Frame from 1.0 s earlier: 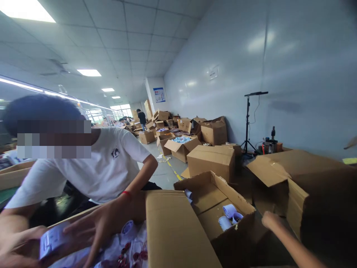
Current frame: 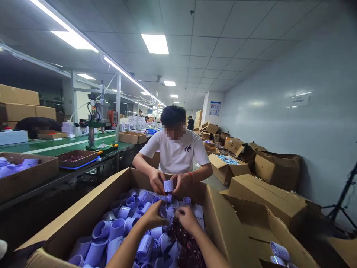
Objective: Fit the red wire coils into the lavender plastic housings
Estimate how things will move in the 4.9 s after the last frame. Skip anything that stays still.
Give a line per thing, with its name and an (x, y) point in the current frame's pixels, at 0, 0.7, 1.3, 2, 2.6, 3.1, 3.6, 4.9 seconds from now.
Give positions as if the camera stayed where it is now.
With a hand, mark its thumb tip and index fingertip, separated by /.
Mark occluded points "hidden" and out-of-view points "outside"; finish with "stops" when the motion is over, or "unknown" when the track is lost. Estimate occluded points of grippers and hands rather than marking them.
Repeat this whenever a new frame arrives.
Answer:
lavender plastic housing: hidden hidden hidden hidden (152, 197) (155, 199) (157, 200) (168, 212)
red wire coil: hidden (177, 204) (171, 210) (178, 197) (175, 207) (170, 211) (170, 211) hidden
left hand: (165, 224)/(167, 207) (176, 216)/(176, 220) (173, 214)/(173, 213) (165, 206)/(157, 189) (156, 193)/(153, 188) (151, 187)/(155, 188) (153, 188)/(159, 190) (169, 199)/(170, 209)
right hand: (175, 213)/(176, 217) (177, 200)/(175, 198) (173, 211)/(170, 207) (177, 201)/(178, 199) (172, 209)/(172, 205) (166, 213)/(167, 211) (166, 214)/(167, 211) (171, 212)/(167, 213)

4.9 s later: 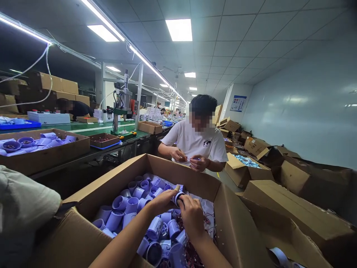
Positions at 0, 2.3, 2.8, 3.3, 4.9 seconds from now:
left hand: (181, 187)/(181, 197) (173, 204)/(171, 198) (187, 208)/(187, 192) (193, 215)/(192, 218) (177, 181)/(180, 186)
right hand: (181, 199)/(177, 199) (179, 207)/(182, 212) (197, 186)/(195, 185) (191, 188)/(191, 189) (193, 192)/(192, 195)

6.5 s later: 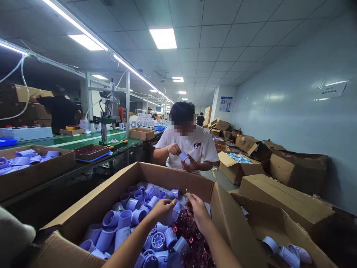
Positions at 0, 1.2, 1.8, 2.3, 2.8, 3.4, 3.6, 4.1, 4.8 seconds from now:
lavender plastic housing: (166, 215) hidden (167, 196) (169, 200) (169, 200) (175, 207) stops
red wire coil: (188, 203) (182, 210) (188, 199) (182, 210) (179, 212) (179, 209) (182, 206) (179, 210) hidden
right hand: (186, 193)/(184, 199) (183, 204)/(181, 203) (194, 200)/(190, 196) (184, 209)/(180, 207) (178, 208)/(177, 209) (177, 209)/(174, 207) (181, 204)/(177, 203) (177, 207)/(174, 208) (178, 210)/(174, 210)

